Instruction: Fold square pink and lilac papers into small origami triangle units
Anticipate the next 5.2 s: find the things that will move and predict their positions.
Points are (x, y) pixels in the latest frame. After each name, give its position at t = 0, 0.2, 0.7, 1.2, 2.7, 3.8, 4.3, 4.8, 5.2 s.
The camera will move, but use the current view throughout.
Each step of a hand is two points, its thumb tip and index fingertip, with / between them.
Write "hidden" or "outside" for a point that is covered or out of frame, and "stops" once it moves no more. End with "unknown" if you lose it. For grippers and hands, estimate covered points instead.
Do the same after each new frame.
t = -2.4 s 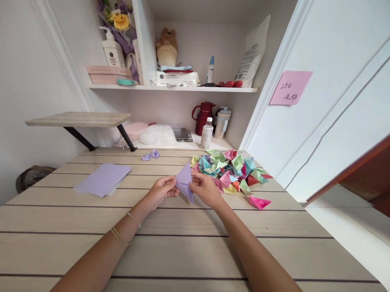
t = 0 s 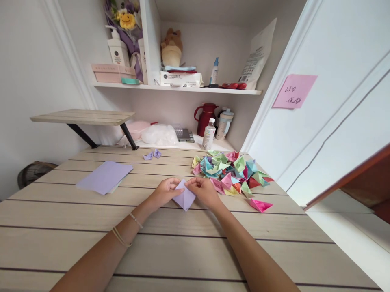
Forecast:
lilac origami paper: (184, 195) (184, 193) (183, 183) (187, 181) (182, 184) (180, 186) (186, 186) stops
left hand: (185, 191)/(183, 187) (186, 193)/(185, 190) (186, 194)/(186, 189) (181, 191)/(181, 177) (177, 181)/(177, 180) (180, 188)/(179, 182) (178, 188)/(179, 183) (179, 182)/(179, 178) (183, 186)/(183, 184)
right hand: (187, 185)/(187, 187) (188, 182)/(188, 185) (192, 177)/(192, 183) (195, 175)/(193, 173) (187, 192)/(186, 181) (186, 190)/(185, 183) (191, 191)/(187, 186) (190, 181)/(190, 185) (188, 182)/(189, 173)

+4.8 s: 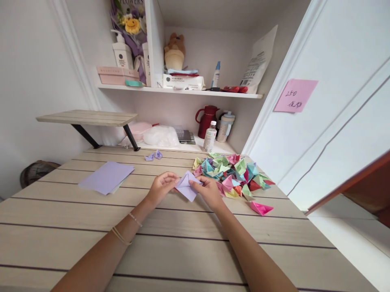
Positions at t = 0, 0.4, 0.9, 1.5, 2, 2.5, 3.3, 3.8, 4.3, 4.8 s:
lilac origami paper: (188, 186) (188, 187) (187, 190) (185, 199) (184, 194) (180, 177) (181, 178) (184, 179) (182, 178) (183, 182)
left hand: (180, 183)/(180, 179) (184, 188)/(184, 186) (185, 188)/(184, 191) (187, 197)/(187, 196) (186, 194)/(187, 192) (180, 182)/(180, 182) (177, 179)/(177, 180) (178, 181)/(178, 178) (180, 184)/(181, 182) (182, 185)/(181, 176)
right hand: (191, 183)/(191, 187) (189, 183)/(190, 174) (188, 185)/(186, 181) (185, 191)/(184, 186) (190, 186)/(188, 188) (196, 175)/(189, 175) (189, 183)/(188, 182) (192, 180)/(190, 178) (190, 185)/(189, 184) (189, 182)/(189, 178)

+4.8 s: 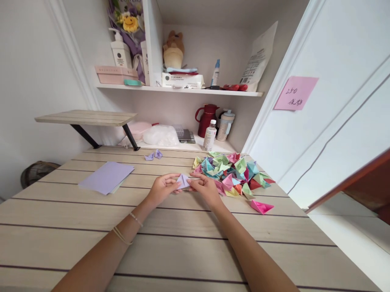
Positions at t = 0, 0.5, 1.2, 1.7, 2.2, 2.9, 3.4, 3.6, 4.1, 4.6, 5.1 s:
lilac origami paper: (183, 182) (182, 187) (181, 187) (190, 187) (191, 189) (192, 193) (189, 185) (188, 184) (185, 179) (186, 180) (183, 189)
left hand: (182, 184)/(181, 175) (183, 186)/(182, 185) (180, 182)/(178, 183) (187, 189)/(185, 191) (189, 192)/(186, 193) (189, 194)/(187, 195) (187, 187)/(184, 189) (186, 187)/(184, 188) (180, 182)/(180, 181) (179, 182)/(179, 181) (180, 183)/(183, 182)
right hand: (189, 182)/(189, 177) (188, 184)/(188, 184) (187, 184)/(189, 187) (195, 176)/(194, 184) (196, 177)/(193, 182) (197, 176)/(193, 183) (194, 177)/(194, 190) (192, 177)/(190, 187) (191, 178)/(189, 181) (190, 181)/(188, 180) (191, 188)/(186, 184)

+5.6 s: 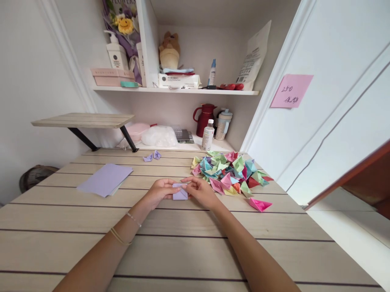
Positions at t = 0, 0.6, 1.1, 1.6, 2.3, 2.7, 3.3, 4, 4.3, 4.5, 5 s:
lilac origami paper: (180, 191) (178, 183) (181, 180) (182, 183) (184, 189) (183, 193) (183, 188) (184, 183) (184, 184) (186, 181) (185, 178)
left hand: (180, 188)/(179, 186) (175, 177)/(174, 175) (177, 185)/(176, 178) (177, 182)/(177, 183) (181, 186)/(182, 184) (182, 186)/(181, 188) (180, 184)/(180, 182) stops
right hand: (185, 187)/(182, 183) (186, 188)/(183, 180) (189, 185)/(188, 179) (190, 180)/(189, 182) (187, 183)/(187, 184) (186, 185)/(185, 184) (189, 180)/(188, 184) (186, 182)/(184, 183) stops

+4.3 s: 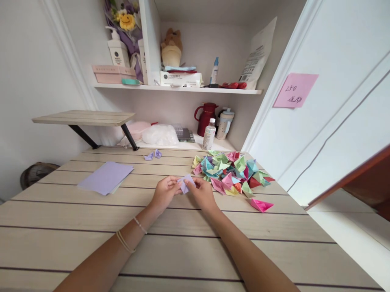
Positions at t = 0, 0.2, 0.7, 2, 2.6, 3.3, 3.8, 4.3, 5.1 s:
left hand: (183, 184)/(181, 181) (182, 183)/(180, 181) (182, 183)/(181, 181) (180, 184)/(179, 182) (179, 180)/(178, 180) (184, 188)/(184, 183) (186, 192)/(184, 189) (186, 197)/(180, 185) (183, 187)/(180, 183)
right hand: (187, 182)/(185, 183) (185, 183)/(183, 182) (186, 183)/(185, 181) (190, 182)/(190, 179) (192, 179)/(191, 177) (190, 181)/(188, 181) (186, 185)/(187, 185) (184, 188)/(182, 187) (185, 184)/(184, 180)

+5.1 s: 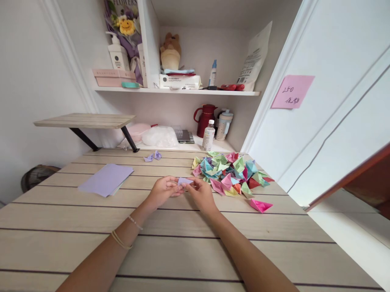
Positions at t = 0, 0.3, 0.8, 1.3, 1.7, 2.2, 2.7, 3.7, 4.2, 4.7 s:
lilac origami paper: (184, 182) (181, 192) (180, 183) (181, 185) (183, 187) (179, 184) (178, 186) (180, 188) (180, 186) (179, 191)
left hand: (183, 188)/(180, 184) (182, 186)/(181, 187) (178, 182)/(176, 180) (178, 182)/(177, 181) (180, 182)/(182, 187) (182, 187)/(179, 186) (181, 189)/(182, 186) (181, 185)/(183, 187) (178, 183)/(179, 184) (181, 187)/(184, 189)
right hand: (184, 185)/(183, 181) (182, 191)/(182, 192) (185, 184)/(183, 180) (185, 188)/(182, 183) (187, 189)/(181, 185) (183, 189)/(181, 184) (183, 188)/(181, 185) (185, 184)/(184, 187) (186, 183)/(186, 183) (186, 187)/(183, 187)

